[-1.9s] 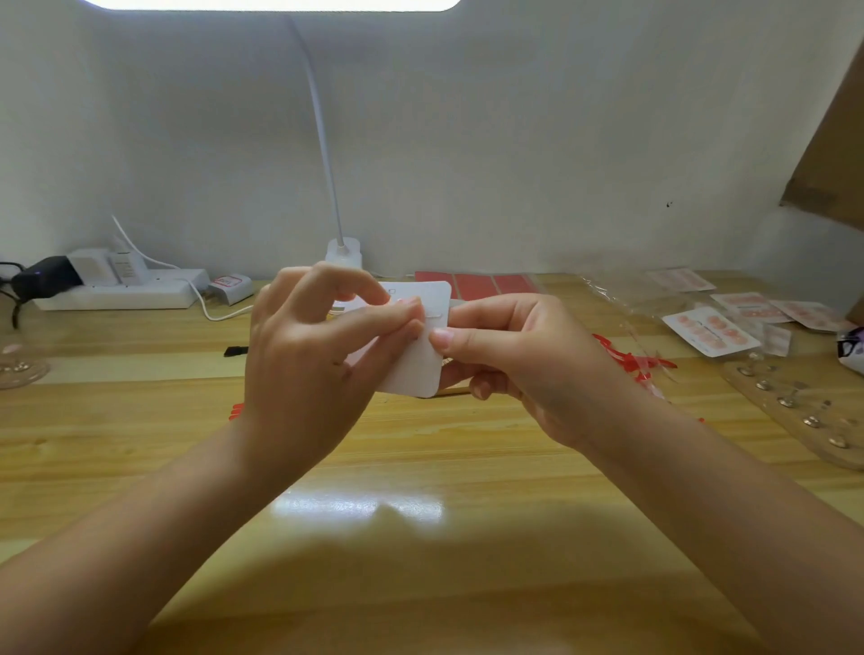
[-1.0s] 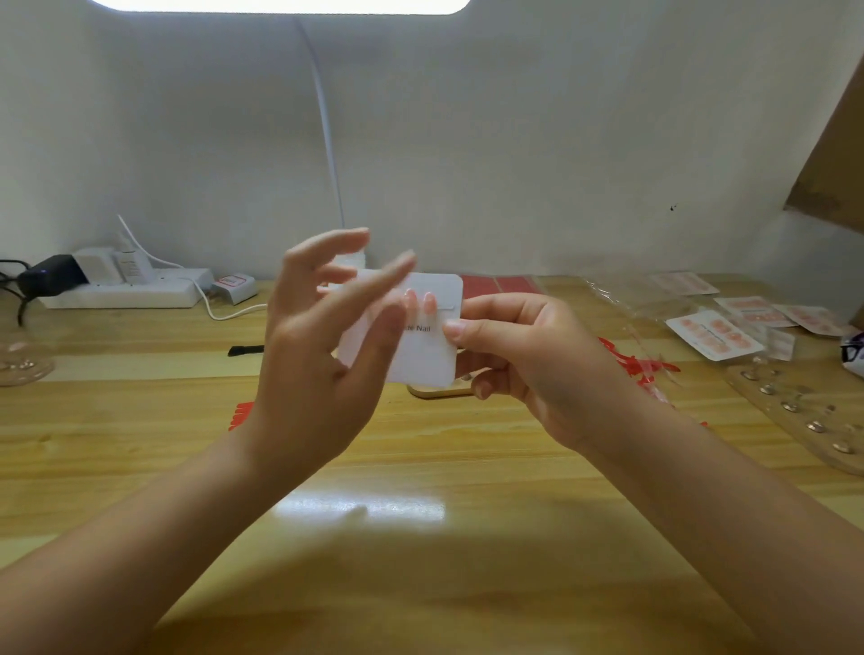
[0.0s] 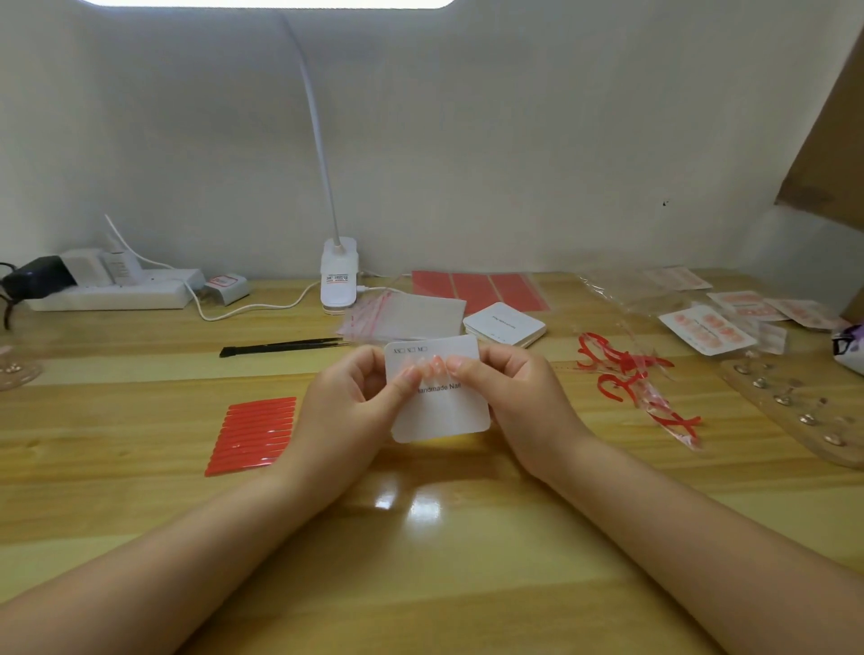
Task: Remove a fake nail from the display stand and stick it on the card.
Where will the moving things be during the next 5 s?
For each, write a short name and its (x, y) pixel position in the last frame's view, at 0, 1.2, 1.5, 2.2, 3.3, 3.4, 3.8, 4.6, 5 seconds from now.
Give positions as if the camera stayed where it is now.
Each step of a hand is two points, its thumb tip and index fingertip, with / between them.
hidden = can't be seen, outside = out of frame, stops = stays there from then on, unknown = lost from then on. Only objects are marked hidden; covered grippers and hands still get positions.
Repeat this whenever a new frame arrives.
white nail display card: (437, 389) (439, 439) (433, 453) stops
left hand: (426, 368)/(419, 370) (427, 410)/(419, 394) (433, 412)/(435, 390) (427, 390)/(431, 371) (427, 374)/(436, 373) (423, 372)/(435, 372) (431, 381)/(433, 378) (436, 387)/(424, 380) (430, 386)/(424, 378)
right hand: (445, 364)/(433, 371) (517, 318)/(510, 343) (520, 352)/(526, 335) (505, 340)/(501, 344) (435, 384)/(434, 380) (436, 383)/(435, 380) (434, 388)/(434, 392) stops

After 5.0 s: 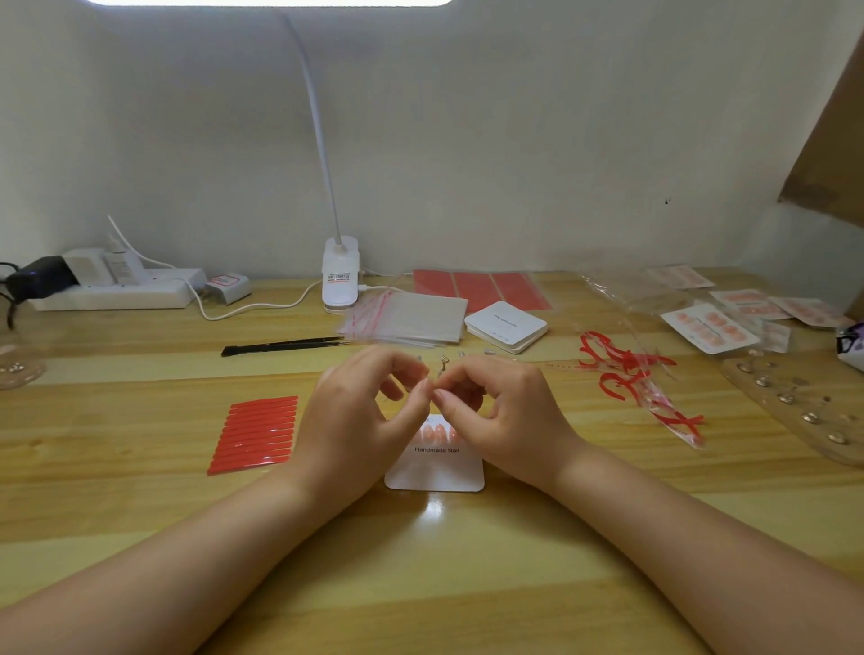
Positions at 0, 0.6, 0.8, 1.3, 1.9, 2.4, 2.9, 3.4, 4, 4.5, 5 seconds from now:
small pink fake nail: hidden (428, 385) (432, 384) (427, 375) (397, 332) (411, 367) (411, 367) (424, 367) (428, 366) (432, 362) (418, 365)
metal nail holder peg: hidden (440, 386) (439, 385) (440, 381) (476, 351) (512, 342) hidden hidden hidden hidden hidden
left hand: (432, 385)/(426, 377) (436, 389)/(434, 380) (435, 385)/(430, 382) (427, 379)/(429, 374) (396, 336)/(396, 337) (414, 373)/(407, 374) (412, 372)/(402, 370) (420, 370)/(419, 360) (421, 372)/(429, 371) (429, 375)/(440, 364) (422, 374)/(416, 363)
right hand: (438, 391)/(438, 397) (442, 391)/(442, 399) (439, 394)/(440, 402) (443, 387)/(448, 398) (474, 357)/(473, 362) (505, 343)/(506, 352) (518, 344)/(524, 326) (426, 376)/(420, 370) (429, 368)/(429, 374) (435, 358)/(437, 376) (439, 379)/(455, 383)

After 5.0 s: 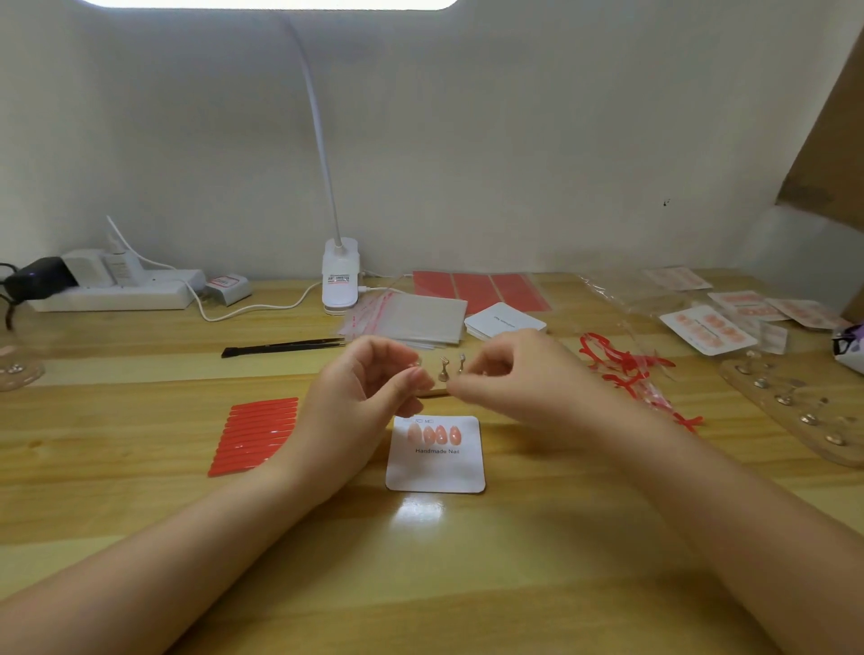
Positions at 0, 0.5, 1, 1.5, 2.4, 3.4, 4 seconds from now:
white nail display card: (436, 454) (434, 452) (425, 421) (414, 381) (394, 335) (404, 318) (414, 336)
small pink fake nail: (419, 366) (423, 384) (416, 376) (400, 342) (410, 300) (445, 297) (457, 317)
left hand: (422, 375)/(417, 364) (425, 392)/(428, 375) (416, 377)/(415, 366) (396, 347)/(395, 329) (403, 305)/(404, 283) (367, 277)/(353, 230) (383, 291)/(396, 303)
right hand: (439, 380)/(456, 384) (444, 492)/(452, 415) (433, 463)/(440, 378) (441, 377)/(433, 356) (432, 330)/(431, 290) (458, 316)/(454, 290) (461, 313)/(445, 317)

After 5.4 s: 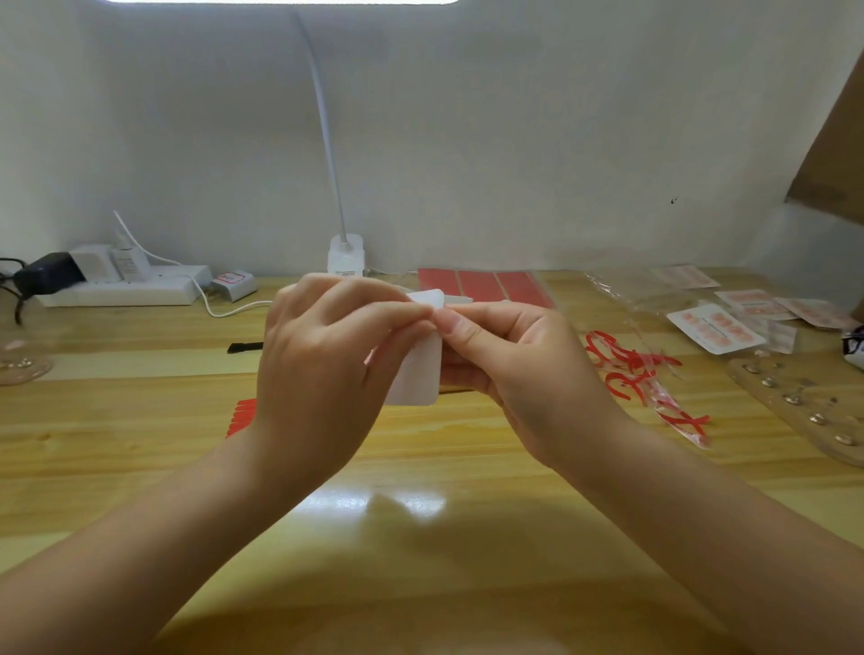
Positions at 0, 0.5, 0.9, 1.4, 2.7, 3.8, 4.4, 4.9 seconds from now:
white nail display card: (405, 351) (401, 351) (403, 349) (403, 340) (430, 342) (413, 426) (413, 434) (413, 434)
small pink fake nail: (432, 315) (420, 306) (423, 308) (438, 306) hidden hidden (444, 419) (444, 419)
wooden nail stand with bare pegs: (464, 382) (464, 382) (464, 382) (464, 382) (464, 382) (464, 382) (462, 379) (464, 361)
left hand: (419, 309)/(415, 309) (407, 304)/(409, 306) (409, 309)/(413, 301) (421, 313)/(435, 289) (397, 309)/(389, 314) (378, 333)/(377, 343) (404, 357)/(412, 393) (407, 363)/(417, 374)
right hand: (442, 319)/(420, 319) (442, 318)/(415, 319) (442, 316)/(413, 318) (453, 309)/(424, 309) (475, 305)/(454, 314) (441, 391)/(450, 412) (485, 377)/(491, 395) (484, 376)/(481, 373)

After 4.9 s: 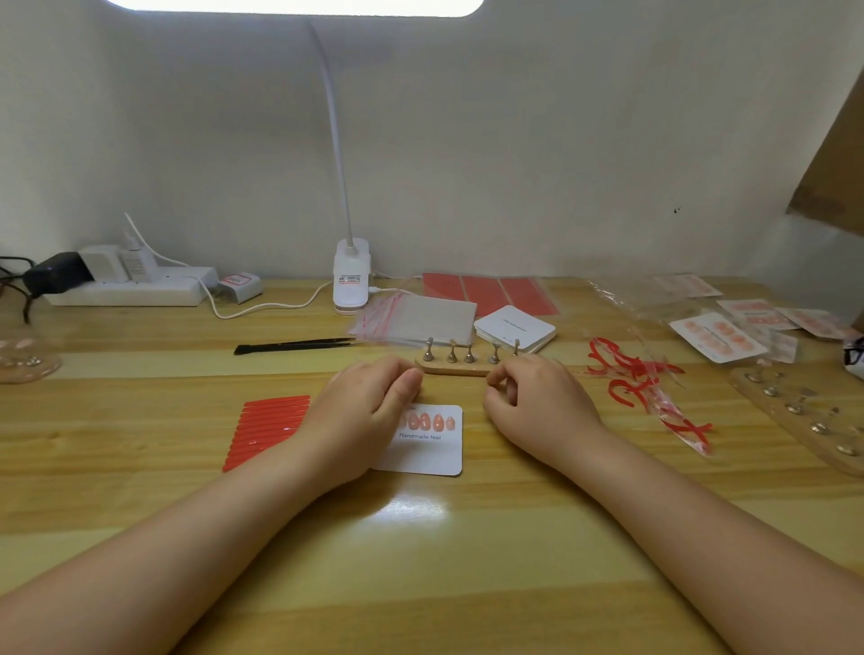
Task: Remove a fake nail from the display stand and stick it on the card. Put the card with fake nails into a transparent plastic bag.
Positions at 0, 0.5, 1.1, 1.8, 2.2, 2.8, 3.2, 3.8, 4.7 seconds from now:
white nail display card: (419, 439) (417, 435) (430, 396) (431, 396) (438, 398) (437, 390) (433, 392) (410, 387) (400, 392)
wooden stand with pink nails: (24, 366) (24, 366) (24, 366) (24, 366) (24, 366) (24, 366) (24, 366) outside outside
left hand: (414, 368)/(422, 378) (435, 468)/(441, 359) (434, 380)/(393, 310) (422, 378)/(417, 349) (426, 379)/(420, 349) (411, 358)/(388, 329) (273, 280)/(287, 329) (88, 356)/outside outside
right hand: (488, 381)/(485, 378) (482, 384)/(482, 391) (460, 371)/(456, 385) (460, 373)/(447, 382) (459, 374)/(450, 380) (465, 370)/(452, 380) (460, 373)/(448, 378) (440, 376)/(433, 394) (440, 382)/(427, 372)

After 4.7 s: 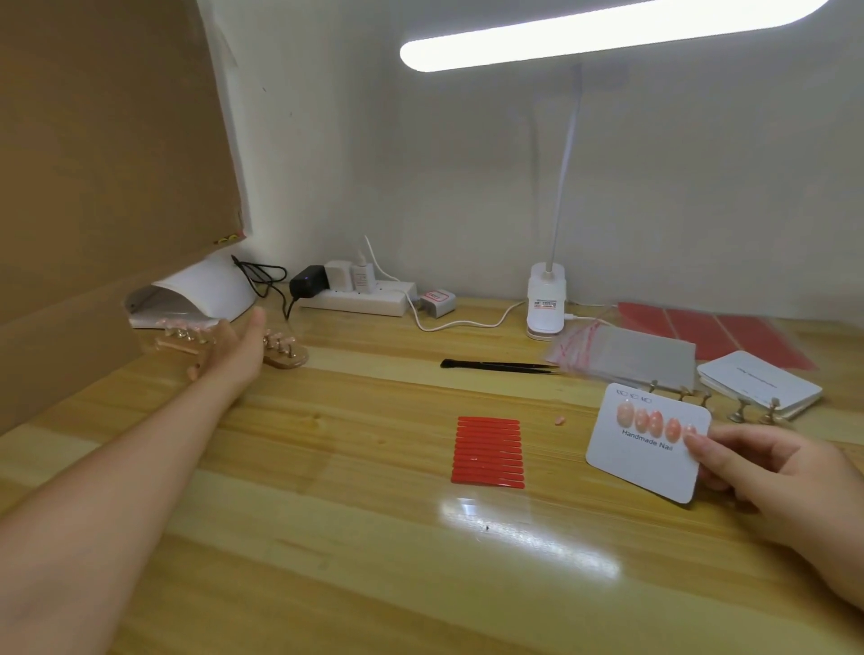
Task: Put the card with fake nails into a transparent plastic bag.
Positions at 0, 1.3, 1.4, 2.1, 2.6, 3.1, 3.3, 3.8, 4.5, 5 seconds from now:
white nail display card: (648, 442) (681, 493) stops
metal nail holder peg: (771, 411) (771, 411) (771, 411) (777, 430) (816, 419) outside outside outside stops
wooden nail stand with bare pegs: (715, 415) (715, 415) (715, 415) (707, 426) (744, 415) outside outside outside outside outside
wooden stand with pink nails: (257, 351) (353, 368) (375, 355) (703, 351) (677, 375) (712, 378) (707, 381) (710, 400) (709, 423) (709, 429)
left hand: (258, 309)/(228, 323) (313, 385)/(300, 324) (337, 372)/(321, 308) (620, 363)/(565, 293) (601, 377)/(552, 311) (624, 384)/(573, 316) (618, 386)/(570, 321) (622, 398)/(572, 324) (631, 415)/(592, 334) (602, 395)/(592, 327)
right hand: (701, 440)/(681, 425) (715, 460)/(733, 451) (744, 435)/(765, 440) (746, 440)/(772, 410) (767, 436)/(811, 432) outside outside outside (705, 410)/(742, 388) (711, 419)/(766, 373)

